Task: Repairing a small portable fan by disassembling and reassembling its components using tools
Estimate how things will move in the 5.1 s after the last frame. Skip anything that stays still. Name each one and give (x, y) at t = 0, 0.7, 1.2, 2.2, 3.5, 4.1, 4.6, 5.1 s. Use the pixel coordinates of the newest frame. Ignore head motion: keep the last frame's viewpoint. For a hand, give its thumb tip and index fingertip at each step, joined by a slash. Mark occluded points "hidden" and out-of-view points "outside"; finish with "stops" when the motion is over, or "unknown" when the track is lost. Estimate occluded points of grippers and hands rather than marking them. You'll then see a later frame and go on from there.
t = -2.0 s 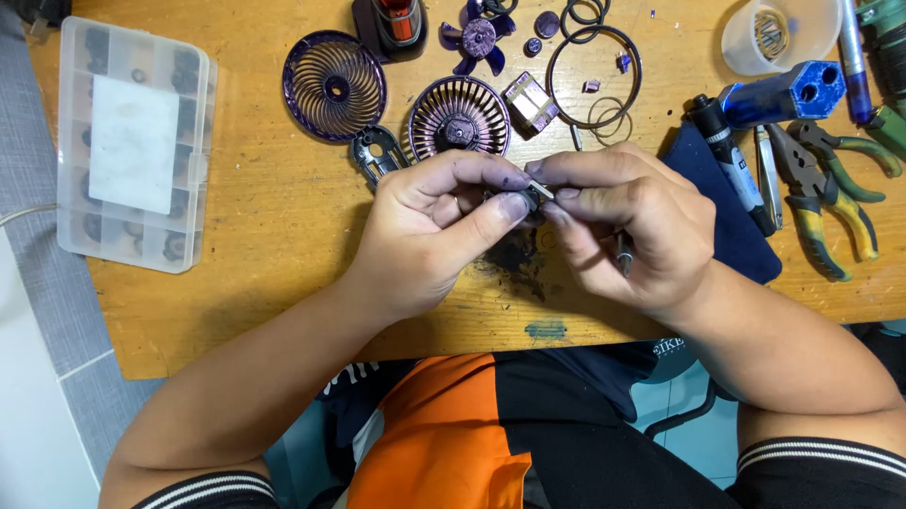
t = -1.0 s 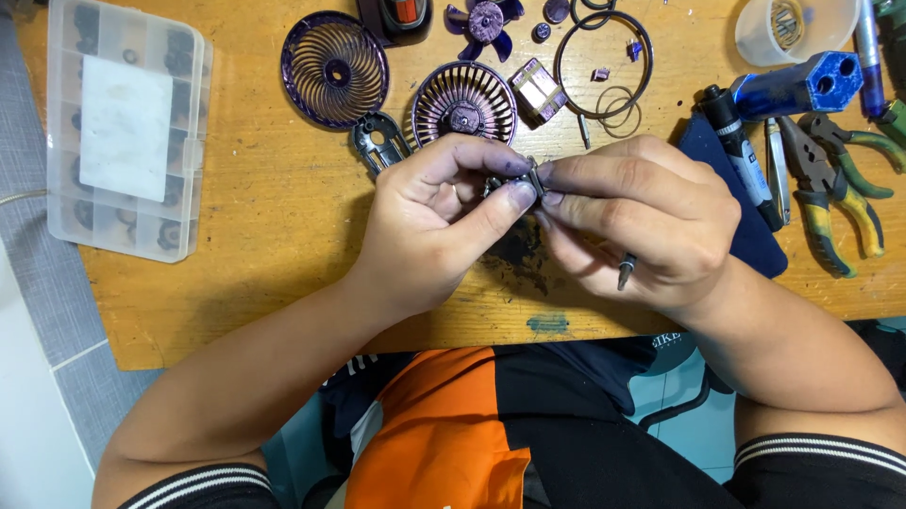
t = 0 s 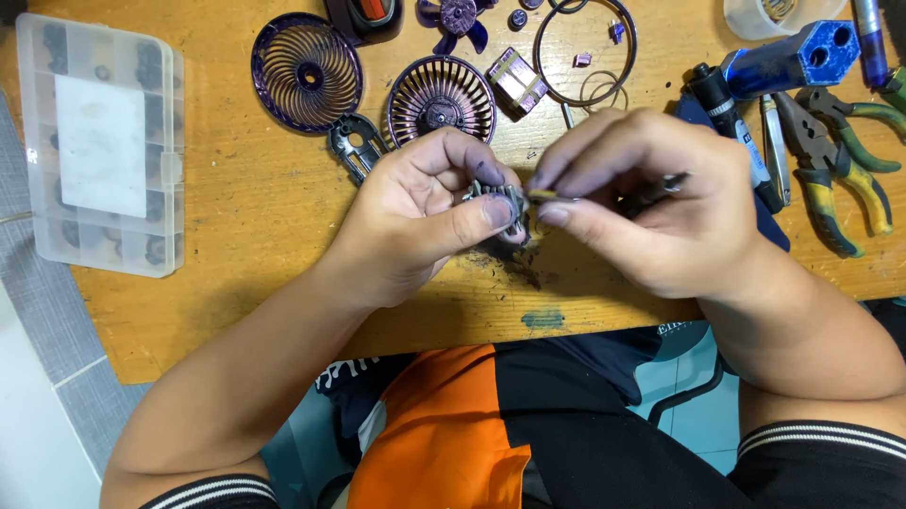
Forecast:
stack of small metal magnets with screws: (500, 202) (494, 186) (507, 209) (536, 199) (520, 179) stops
thin flat metal magnet piece: (542, 195) (510, 184) hidden hidden hidden (566, 159) hidden hidden
black precision screwdriver: (654, 192) (641, 228) (626, 235) (656, 222) (675, 237) (678, 183) (660, 222) (661, 214)
left hand: (504, 211)/(496, 184) (493, 196)/(488, 164) (510, 220)/(499, 146) (510, 220)/(501, 179) (498, 206)/(498, 150) stops
right hand: (542, 216)/(565, 194) (534, 225)/(527, 202) (517, 264)/(528, 157) (522, 249)/(560, 159) (536, 212)/(555, 178) (554, 195)/(599, 94) (531, 214)/(546, 170) (529, 213)/(555, 157)

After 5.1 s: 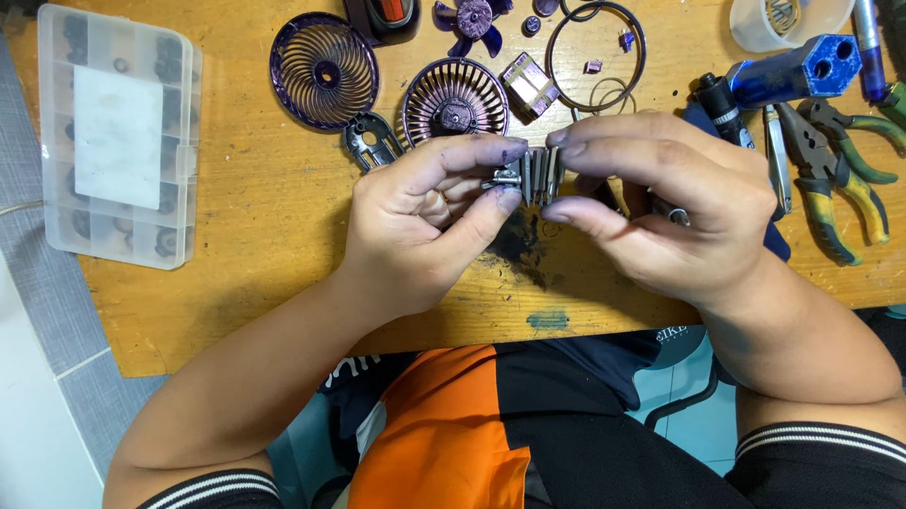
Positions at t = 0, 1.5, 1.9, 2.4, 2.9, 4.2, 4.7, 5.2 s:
stack of small metal magnets with screws: (531, 175) (530, 173) (528, 172) (533, 182) (534, 184) (536, 183) (538, 193) (542, 197)
black precision screwdriver: (672, 213) (668, 195) (666, 209) (678, 210) (679, 227) (694, 209) (690, 202) (690, 210)
left hand: (513, 201)/(513, 150) (507, 196)/(509, 146) (505, 196)/(507, 145) (512, 207)/(517, 156) (514, 208)/(519, 158) (520, 210)/(523, 160) (529, 218)/(536, 172) (530, 217)/(536, 176)
right hand: (543, 211)/(570, 157) (557, 201)/(564, 148) (566, 191)/(563, 144) (576, 191)/(602, 138) (575, 196)/(607, 154) (578, 204)/(609, 143) (577, 191)/(609, 133) (577, 185)/(600, 139)

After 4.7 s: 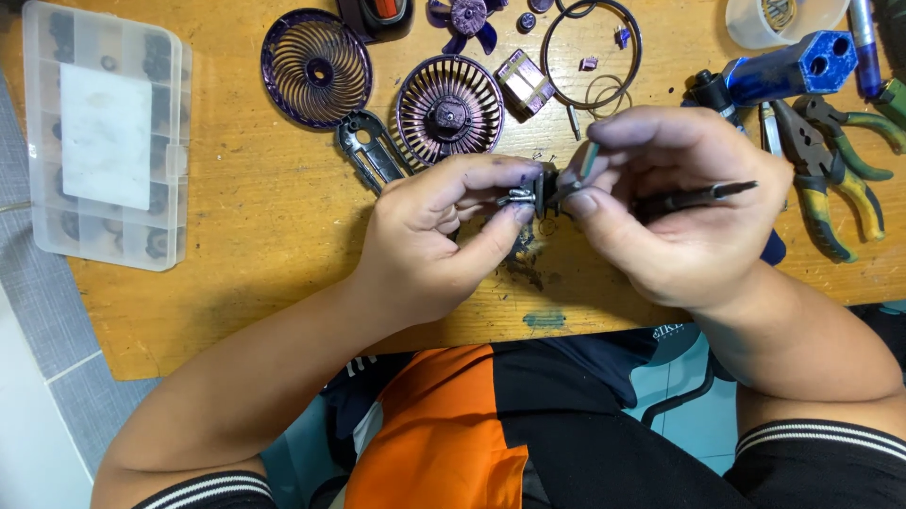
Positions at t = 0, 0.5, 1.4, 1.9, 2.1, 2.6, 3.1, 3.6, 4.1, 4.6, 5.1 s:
thin flat metal magnet piece: (587, 161) (585, 166) (613, 172) (572, 179) (563, 185) (645, 125) hidden hidden hidden hidden hidden
black precision screwdriver: (687, 199) (687, 208) (688, 209) (672, 223) (670, 226) (737, 185) (660, 210) (657, 206) (704, 159) (661, 185) (622, 223)
left hand: (525, 217)/(532, 170) (526, 216)/(532, 175) (526, 225)/(531, 176) (525, 217)/(528, 169) (522, 214)/(525, 165) (520, 212)/(528, 150) (508, 204)/(520, 154) (506, 199)/(523, 160) (512, 203)/(528, 159) (515, 212)/(520, 144) (508, 201)/(488, 117)
right hand: (573, 189)/(605, 131) (573, 184)/(597, 136) (604, 169)/(647, 166) (565, 194)/(587, 186) (556, 191)/(571, 187) (638, 129)/(739, 90) (561, 192)/(557, 154) (555, 197)/(552, 160) (590, 179)/(590, 162) (555, 183)/(551, 167) (547, 233)/(561, 140)

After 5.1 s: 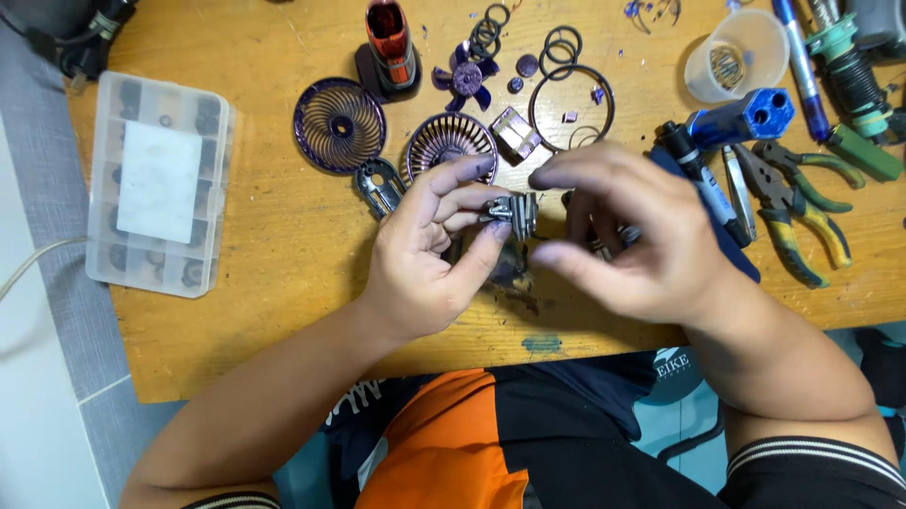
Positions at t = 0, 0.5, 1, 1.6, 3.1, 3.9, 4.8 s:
stack of small metal magnets with screws: (515, 213) (515, 211) (514, 219) (518, 220) (493, 194) (509, 215) (508, 214)
black precision screwdriver: (599, 249) (609, 232) (620, 223) (608, 263) (651, 235) (638, 253) (611, 261)
left hand: (503, 232)/(483, 163) (503, 230)/(491, 181) (504, 233)/(503, 192) (507, 231)/(517, 197) (480, 212)/(500, 148) (497, 226)/(512, 182) (500, 230)/(509, 187)
right hand: (536, 258)/(544, 180) (525, 250)/(526, 191) (540, 233)/(542, 166) (543, 236)/(541, 219) (570, 223)/(579, 189) (558, 204)/(541, 202) (529, 249)/(528, 206)

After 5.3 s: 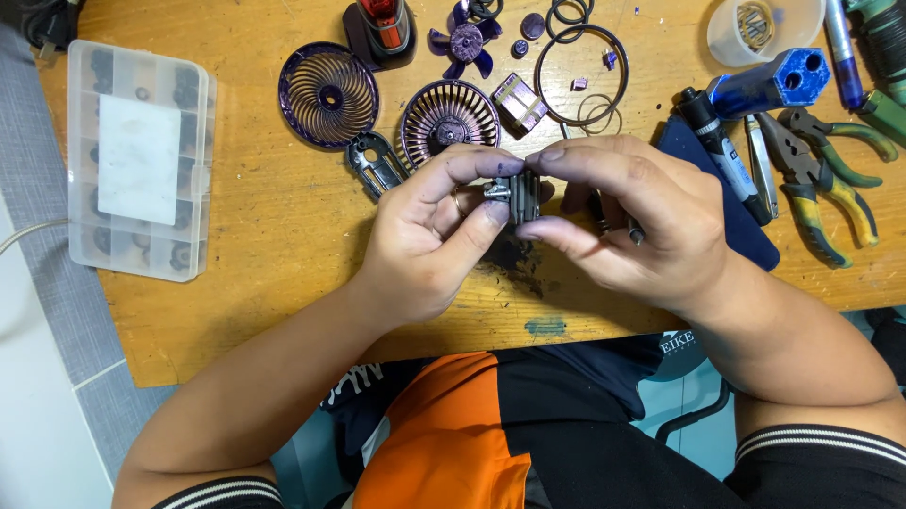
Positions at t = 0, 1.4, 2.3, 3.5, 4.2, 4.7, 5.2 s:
stack of small metal magnets with screws: (515, 195) (531, 187) (523, 181) (510, 174) (503, 167) hidden hidden
black precision screwdriver: (634, 233) (655, 212) (583, 256) (615, 206) (655, 183) (616, 149) (604, 152)
left hand: (501, 208)/(513, 165) (514, 201)/(513, 171) (509, 195)/(503, 172) (491, 186)/(508, 133) (487, 176)/(501, 116) (496, 292)/(542, 254) (485, 283)/(506, 276)
right hand: (521, 235)/(550, 159) (573, 183)/(572, 151) (545, 186)/(553, 180) (549, 182)/(551, 179) (587, 145)/(578, 120) (635, 151)/(593, 122) (598, 162)/(596, 120)

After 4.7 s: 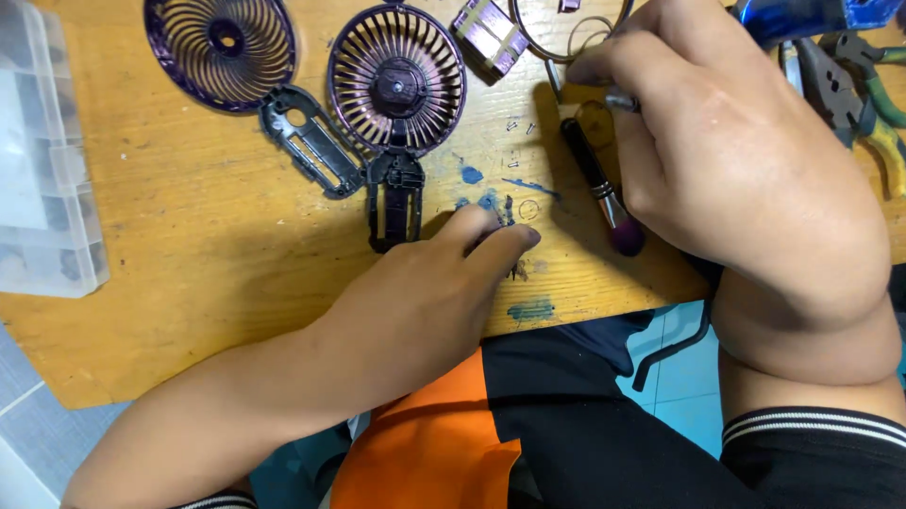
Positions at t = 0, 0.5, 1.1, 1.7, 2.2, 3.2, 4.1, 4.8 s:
thin flat metal magnet piece: hidden hidden (570, 118) (551, 131) (544, 136) (489, 160) (492, 190) hidden
left hand: (475, 286)/(528, 238) (460, 277)/(485, 270) (468, 258)/(475, 270) (491, 209)/(475, 188) (472, 198)/(486, 131) (455, 154)/(478, 154) (474, 166)/(480, 184) (416, 151)/(408, 100)
right hand: (647, 103)/(591, 64) (597, 119)/(596, 60) (603, 130)/(646, 117) (606, 122)/(620, 137) (584, 139)/(574, 117) (525, 183)/(517, 156) (520, 193)/(507, 176) (525, 148)/(493, 114)

